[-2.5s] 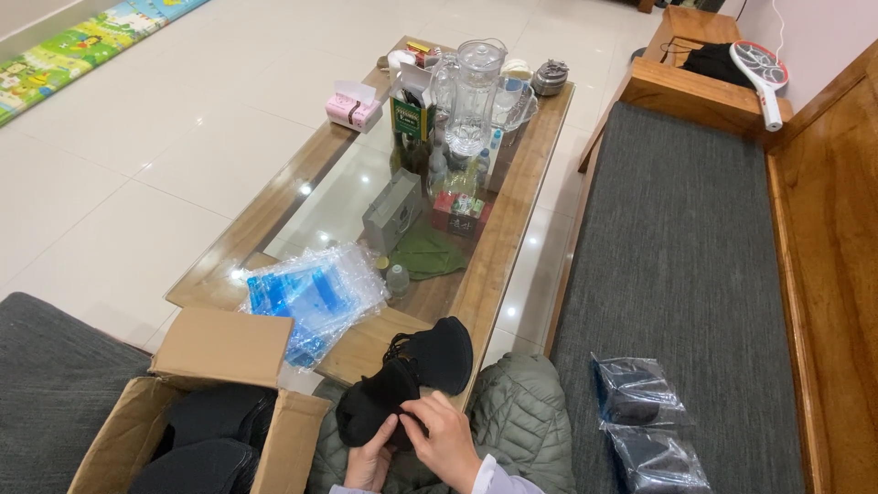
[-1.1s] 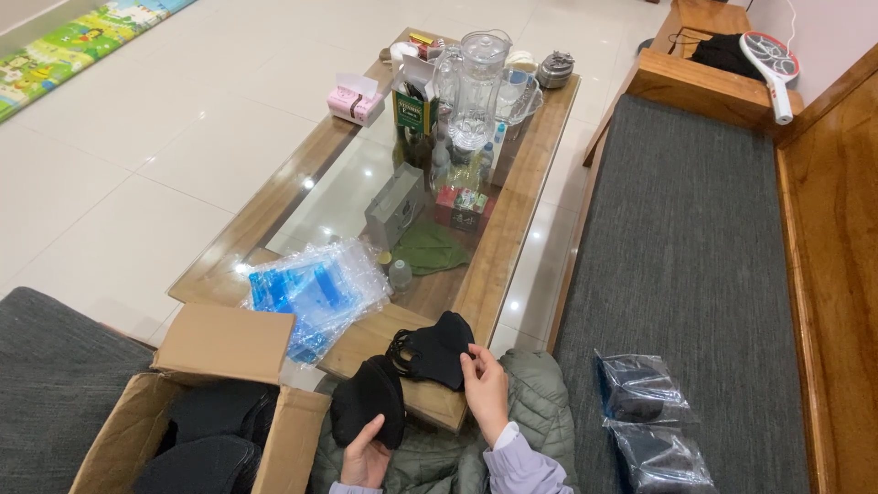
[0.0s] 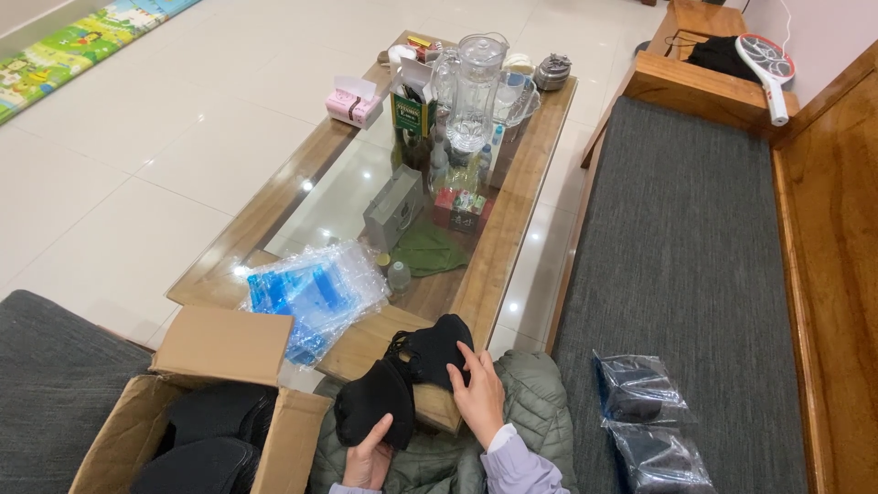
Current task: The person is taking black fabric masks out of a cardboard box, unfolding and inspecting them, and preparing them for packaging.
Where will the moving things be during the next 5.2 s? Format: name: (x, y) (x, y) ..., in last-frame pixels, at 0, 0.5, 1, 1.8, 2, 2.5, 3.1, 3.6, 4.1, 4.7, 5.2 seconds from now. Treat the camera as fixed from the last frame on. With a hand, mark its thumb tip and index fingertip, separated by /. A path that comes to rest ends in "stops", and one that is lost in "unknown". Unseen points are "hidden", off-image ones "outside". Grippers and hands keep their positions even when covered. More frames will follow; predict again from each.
stack of black fabric masks: (375, 406) (378, 406) (387, 416) (375, 414) (375, 414) (366, 414) (369, 405) (375, 403) (378, 402) (378, 404) (391, 416)
black fabric mask: hidden hidden hidden (381, 401) (381, 398) (406, 370) (437, 351) stops
left hand: (390, 415)/(379, 407) (392, 413)/(381, 400) (409, 422)/(388, 393) (395, 411)/(386, 394) (400, 419)/(379, 391) (384, 416)/(377, 395) (385, 415)/(374, 401) (391, 415)/(386, 404) (391, 417)/(367, 394) (395, 415)/(378, 400) (414, 424)/(392, 393)
right hand: (451, 365)/(458, 343) (441, 366)/(441, 348) (412, 390)/(408, 366) (403, 413)/(405, 405) (411, 404)/(411, 398) (440, 373)/(442, 369) (461, 359)/(466, 348) (454, 365)/(457, 347) (453, 365)/(457, 346) (453, 363)/(457, 346) (420, 384)/(418, 364)

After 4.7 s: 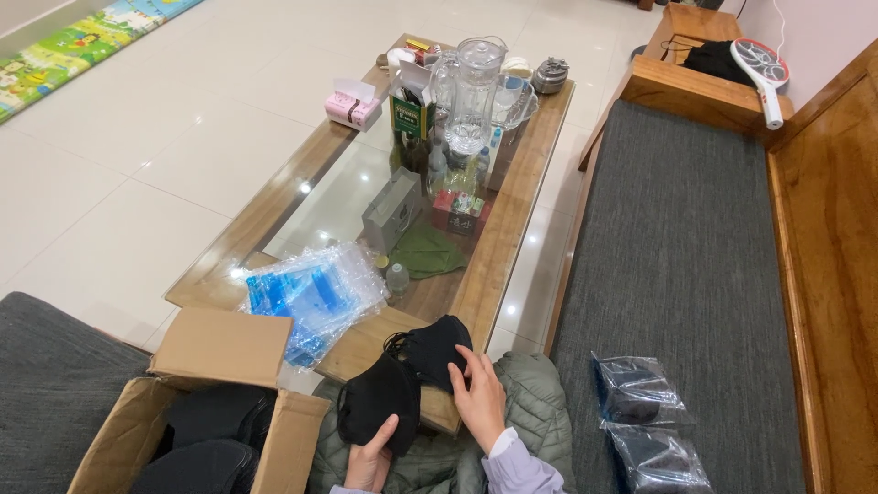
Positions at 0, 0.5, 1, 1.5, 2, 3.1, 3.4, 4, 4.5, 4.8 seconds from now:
stack of black fabric masks: (377, 405) (390, 417) (384, 417) (375, 415) (373, 420) (372, 408) (372, 408) (374, 409) (376, 408) (385, 411)
black fabric mask: hidden hidden hidden (382, 400) (394, 392) (437, 349) stops
left hand: (394, 416)/(377, 401) (413, 425)/(391, 395) (407, 423)/(390, 395) (396, 417)/(377, 393) (395, 420)/(382, 403) (385, 417)/(380, 401) (387, 418)/(377, 396) (388, 416)/(378, 400) (389, 412)/(376, 397) (397, 416)/(381, 398)
right hand: (453, 364)/(456, 347) (419, 385)/(417, 365) (409, 399)/(414, 395) (411, 412)/(411, 405) (436, 387)/(435, 380) (450, 369)/(453, 349) (450, 369)/(453, 349) (450, 369)/(453, 348) (450, 370)/(453, 348) (437, 371)/(436, 352)

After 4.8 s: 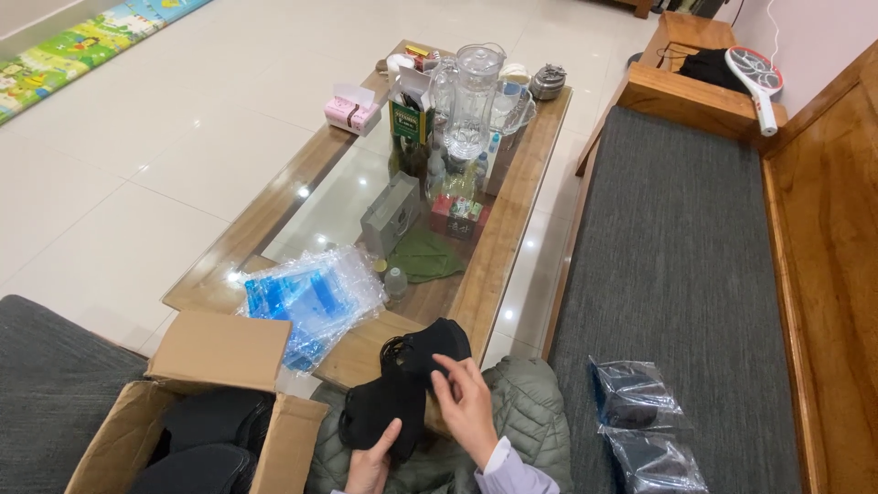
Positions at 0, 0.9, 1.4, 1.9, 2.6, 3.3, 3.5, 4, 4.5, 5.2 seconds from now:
stack of black fabric masks: (383, 416) (385, 422) (385, 423) (374, 416) (360, 414) (363, 411) (365, 410) (368, 408) (381, 414) (388, 423)
black fabric mask: hidden hidden hidden (378, 404) (425, 356) (434, 354) stops
left hand: (395, 421)/(379, 403) (410, 428)/(393, 400) (409, 430)/(393, 401) (390, 422)/(378, 399) (372, 421)/(368, 402) (378, 421)/(371, 398) (380, 417)/(386, 403) (380, 414)/(384, 400) (394, 419)/(384, 403) (410, 430)/(397, 406)
right hand: (436, 375)/(434, 356) (412, 396)/(408, 389) (411, 398)/(406, 394) (402, 421)/(403, 418) (452, 369)/(454, 370) (447, 374)/(451, 355) (447, 375)/(450, 355) (447, 375)/(450, 355) (426, 384)/(423, 364) (414, 394)/(410, 384)

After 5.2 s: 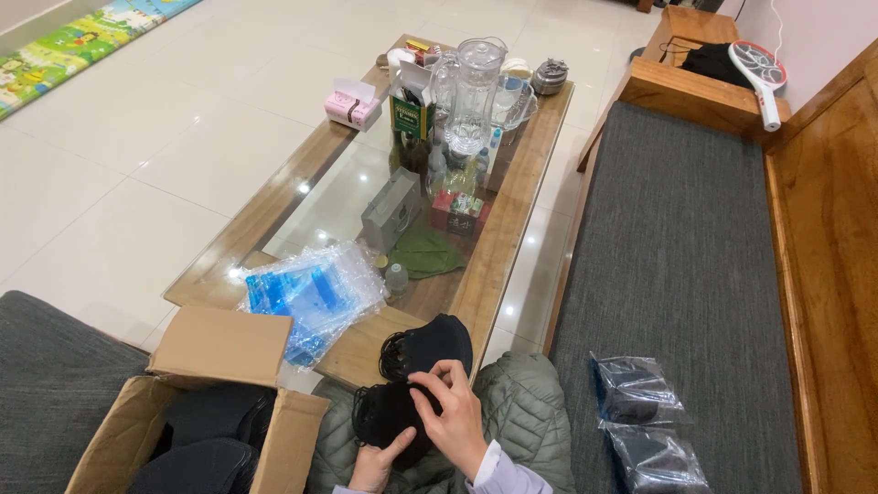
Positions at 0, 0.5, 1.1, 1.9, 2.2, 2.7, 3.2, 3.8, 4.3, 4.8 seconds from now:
stack of black fabric masks: (388, 419) (386, 416) (377, 413) (368, 408) (372, 408) (375, 407) (376, 407) (383, 411) stops
black fabric mask: hidden hidden (384, 391) (431, 349) stops
left hand: (410, 426)/(398, 402) (406, 423)/(394, 402) (398, 420)/(396, 414) (384, 410)/(385, 398) (388, 413)/(390, 404) (390, 412)/(393, 402) (388, 407)/(390, 399) (394, 417)/(377, 396) (408, 422)/(392, 398) (405, 420)/(396, 407)
right hand: (414, 390)/(410, 380) (410, 399)/(413, 386) (411, 407)/(414, 402) (453, 362)/(457, 350) (450, 366)/(461, 340) (449, 366)/(451, 343) (448, 367)/(451, 343) (434, 370)/(428, 358) (416, 389)/(414, 370) (407, 400)/(411, 396)

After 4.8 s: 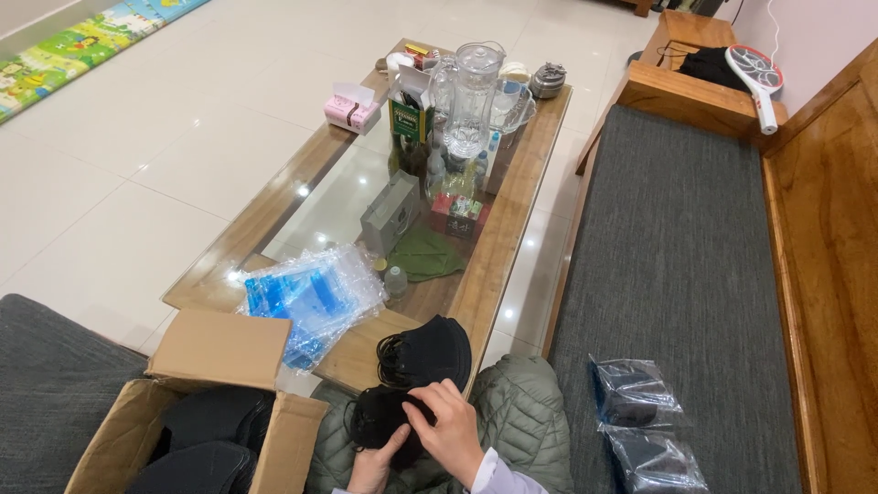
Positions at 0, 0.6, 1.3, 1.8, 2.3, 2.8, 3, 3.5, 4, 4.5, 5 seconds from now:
stack of black fabric masks: (386, 420) (376, 416) (364, 412) (369, 411) (371, 410) (371, 410) (372, 409) (379, 414) (386, 419) (386, 420) (372, 416)
black fabric mask: hidden (382, 402) (428, 353) stops
left hand: (404, 423)/(395, 409) (393, 423)/(374, 398) (377, 416)/(369, 396) (382, 418)/(367, 394) (387, 415)/(369, 391) (385, 413)/(367, 390) (383, 410)/(374, 392) (391, 416)/(373, 394) (404, 423)/(386, 394) (406, 426)/(392, 398) (387, 418)/(367, 393)
right hand: (406, 402)/(410, 398) (412, 411)/(413, 406) (454, 365)/(455, 364) (444, 369)/(459, 344) (442, 372)/(452, 348) (441, 372)/(451, 347) (441, 372)/(452, 347) (421, 385)/(419, 363) (410, 393)/(409, 372) (409, 395)/(406, 395) (397, 419)/(399, 411)

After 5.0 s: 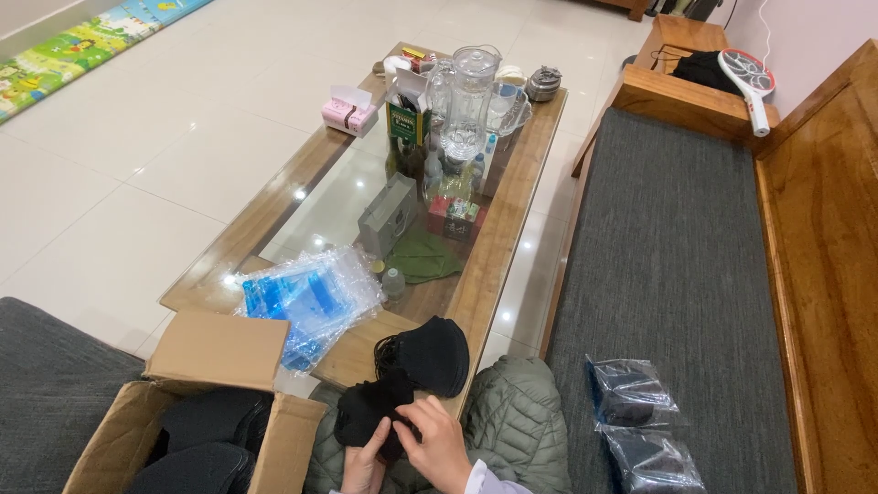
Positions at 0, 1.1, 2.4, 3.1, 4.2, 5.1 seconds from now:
black fabric mask: (376, 406) (426, 352) (434, 350) (434, 350) (434, 350) hidden
black fabric mask: hidden hidden hidden hidden (375, 401) (425, 354)
left hand: (385, 420)/(365, 395) (379, 413)/(373, 397) (392, 420)/(390, 411) (399, 426)/(383, 401) (389, 418)/(384, 403) (379, 415)/(390, 407)
right hand: (395, 421)/(397, 413) (448, 358)/(457, 347) (413, 383)/(414, 362) (405, 392)/(402, 378) (403, 412)/(403, 405) (449, 364)/(451, 352)

